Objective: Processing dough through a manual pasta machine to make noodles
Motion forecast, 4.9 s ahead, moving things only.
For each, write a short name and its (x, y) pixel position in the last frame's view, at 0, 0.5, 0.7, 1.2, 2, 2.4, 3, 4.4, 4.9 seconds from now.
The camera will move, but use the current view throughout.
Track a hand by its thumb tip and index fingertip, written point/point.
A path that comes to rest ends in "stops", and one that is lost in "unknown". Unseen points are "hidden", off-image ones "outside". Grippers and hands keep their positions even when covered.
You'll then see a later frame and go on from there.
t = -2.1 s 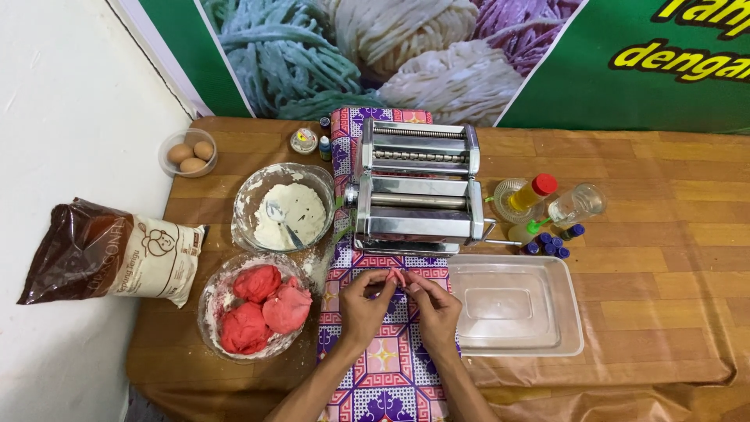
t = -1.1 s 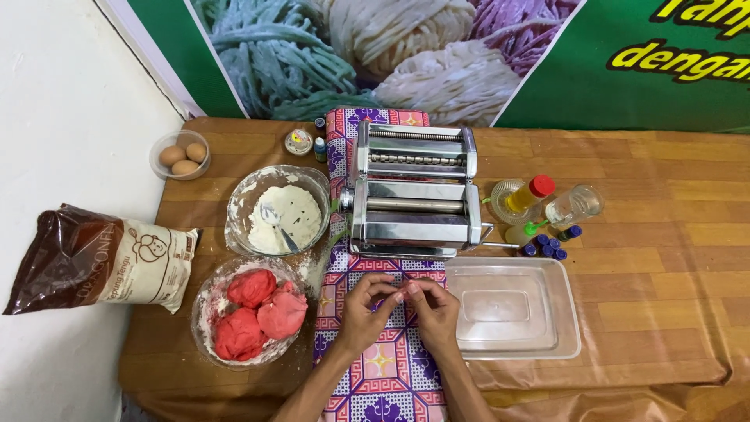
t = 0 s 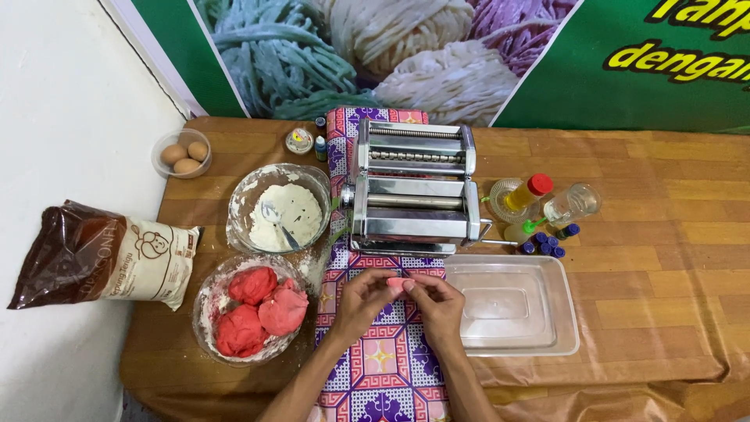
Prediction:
small piece of pink dough: (397, 284) (400, 289) (401, 288) (402, 284) (410, 204) stops
pasta machine's metal crank handle: (486, 240) (486, 240) (486, 240) (486, 240) (487, 229) (487, 223) (494, 255) (485, 225) (490, 245)
left hand: (398, 291)/(398, 278) (401, 300)/(402, 276) (404, 300)/(402, 286) (403, 295)/(398, 285) (405, 213)/(409, 181) (416, 210)/(420, 202) (416, 215)/(416, 205) (376, 132)/(371, 107) (374, 131)/(358, 109)
right hand: (407, 285)/(410, 277) (410, 287)/(411, 273) (403, 292)/(408, 274) (404, 289)/(407, 270) (418, 208)/(416, 196) (502, 201)/(494, 189) (501, 306)/(512, 308) (477, 225)/(480, 198) (476, 281)/(493, 286)

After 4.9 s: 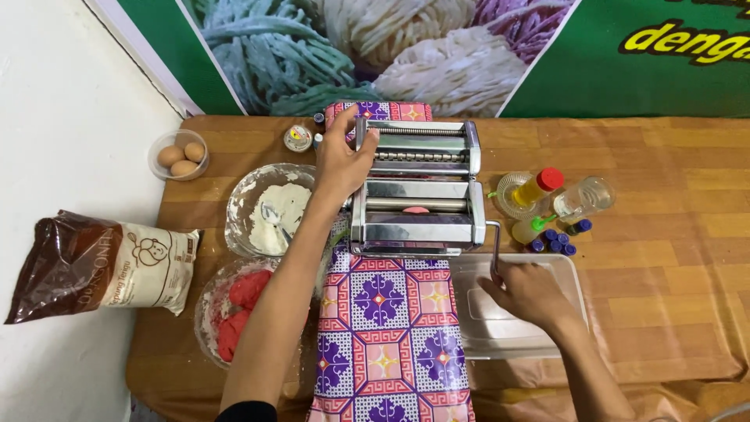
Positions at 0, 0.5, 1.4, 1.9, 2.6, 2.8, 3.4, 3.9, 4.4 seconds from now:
pasta machine's metal crank handle: (497, 245) (521, 251) (535, 200) (533, 209) (564, 202) stops
left hand: (372, 131)/(356, 107) (379, 131)/(375, 137) (379, 131)/(376, 133) (346, 179)/(347, 201) (345, 199)/(349, 189) (345, 206)/(350, 192) (341, 201)/(349, 188) (342, 189)/(347, 189) (347, 180)/(357, 187)
right hand: (482, 283)/(500, 288) (541, 295)/(569, 310) (569, 157)/(582, 184) (551, 211)/(559, 167) (404, 242)/(403, 233) (403, 241)/(404, 233) (452, 239)/(450, 236) (475, 235)/(483, 239) (480, 237)/(485, 242)

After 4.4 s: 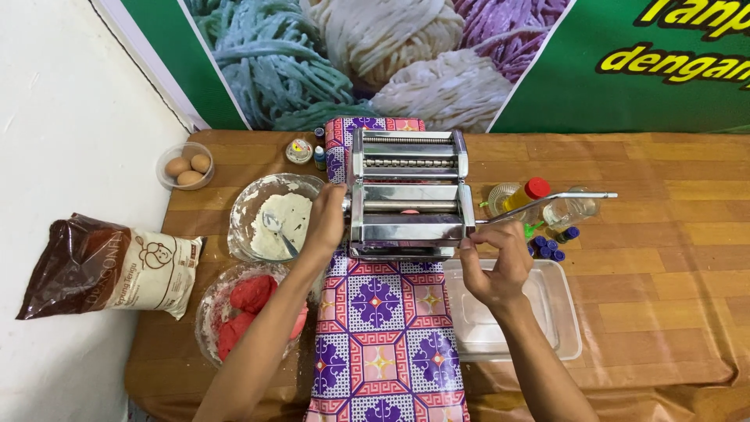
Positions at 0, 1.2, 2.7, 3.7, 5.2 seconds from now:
pasta machine's metal crank handle: (543, 200) (511, 188) (505, 258) (481, 223) (482, 204)
right hand: (468, 236)/(473, 241) (532, 165)/(534, 160) (513, 283)/(533, 300) (461, 244)/(475, 244) (480, 187)/(486, 189)

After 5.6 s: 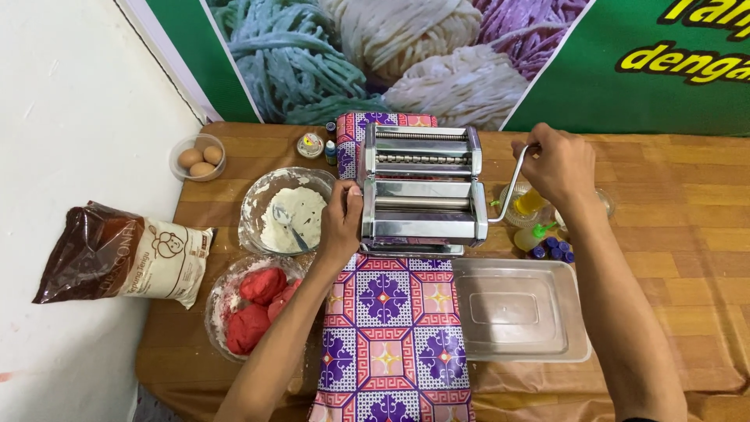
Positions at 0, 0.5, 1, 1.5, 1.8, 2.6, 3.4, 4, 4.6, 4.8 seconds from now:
small piece of pink dough: hidden hidden hidden hidden hidden hidden (403, 261) (400, 273) (401, 284) (400, 284)
pasta machine's metal crank handle: (513, 184) (499, 196) (499, 197) (492, 216) (491, 220) (496, 241) stops
left hand: (355, 192)/(360, 195) (355, 191)/(360, 194) (355, 192)/(360, 195) (353, 192)/(360, 188) (354, 194)/(360, 185) (349, 245)/(351, 233) (410, 266)/(409, 249) (395, 273)/(398, 266) (399, 278)/(400, 268) (391, 277)/(399, 267)
right hand: (522, 146)/(533, 146) (496, 191)/(502, 178) (492, 200)/(502, 175) (485, 205)/(491, 200) (473, 244)/(490, 256) (451, 273)/(458, 264) (412, 257)/(412, 263) (401, 285)/(402, 265) (410, 274)/(404, 272) (412, 276)/(405, 267)

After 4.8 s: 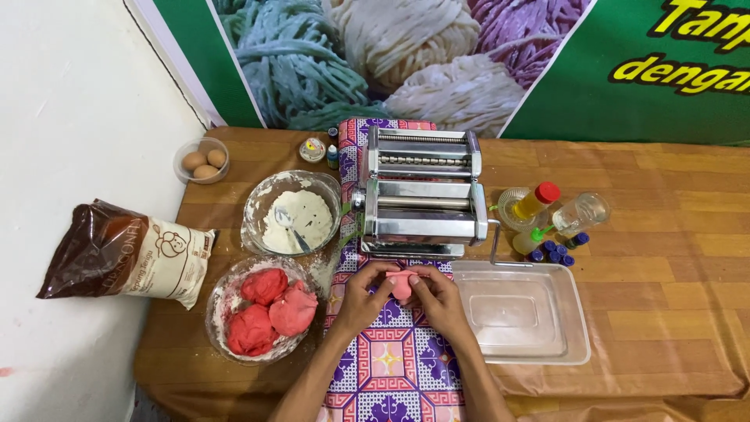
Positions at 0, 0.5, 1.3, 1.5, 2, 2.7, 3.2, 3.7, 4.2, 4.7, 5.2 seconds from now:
small piece of pink dough: (401, 285) (402, 280) (403, 282) (407, 280) (408, 286) (439, 244) (415, 203) stops
pasta machine's metal crank handle: (496, 244) (496, 244) (496, 244) (496, 244) (496, 244) (494, 231) (494, 221) (514, 255) (529, 206) (494, 225) (493, 242)
left hand: (392, 278)/(400, 268) (398, 283)/(404, 261) (403, 288)/(407, 273) (403, 288)/(406, 272) (405, 291)/(408, 275) (406, 293)/(400, 266) (413, 298)/(415, 295) (427, 240)/(411, 204) (401, 124)/(385, 110) (380, 131)/(386, 122) (383, 139)/(381, 117)
right hand: (413, 278)/(406, 268) (413, 281)/(413, 270) (414, 286)/(409, 278) (412, 287)/(411, 268) (408, 290)/(411, 277) (453, 250)/(459, 243) (492, 230)/(492, 209) (520, 303)/(535, 309) (577, 200)/(589, 200) (476, 236)/(481, 231) (449, 271)/(461, 252)

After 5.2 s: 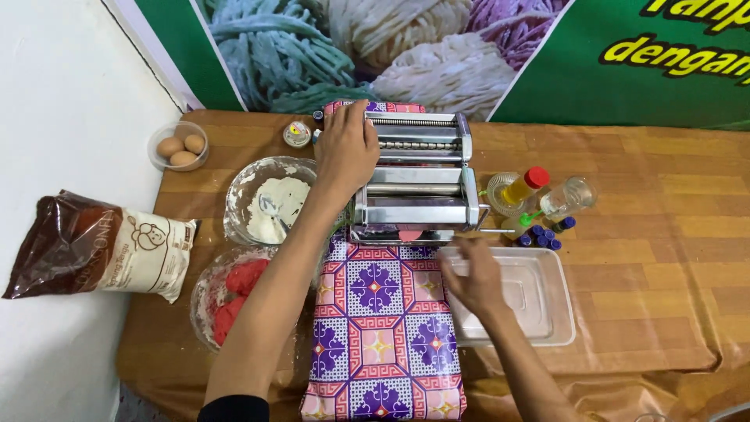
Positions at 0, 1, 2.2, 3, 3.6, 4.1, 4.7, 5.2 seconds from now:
small piece of pink dough: (410, 233) (392, 272) (393, 276) (391, 273) (397, 278) (444, 249) (410, 185) (410, 185)
pasta machine's metal crank handle: (485, 227) (485, 227) (485, 227) (485, 227) (485, 227) (485, 227) (484, 219) (484, 212)
left hand: (369, 125)/(367, 101) (393, 273)/(392, 259) (393, 283)/(393, 255) (393, 285)/(393, 262) (394, 286)/(396, 275) (391, 284)/(389, 262) (391, 283)/(390, 268) (405, 191)/(394, 160)
right hand: (440, 258)/(451, 239) (399, 270)/(394, 257) (398, 281)/(400, 267) (396, 277)/(398, 264) (392, 278)/(393, 269) (436, 251)/(438, 244) (443, 184)/(437, 174) (491, 216)/(475, 209)

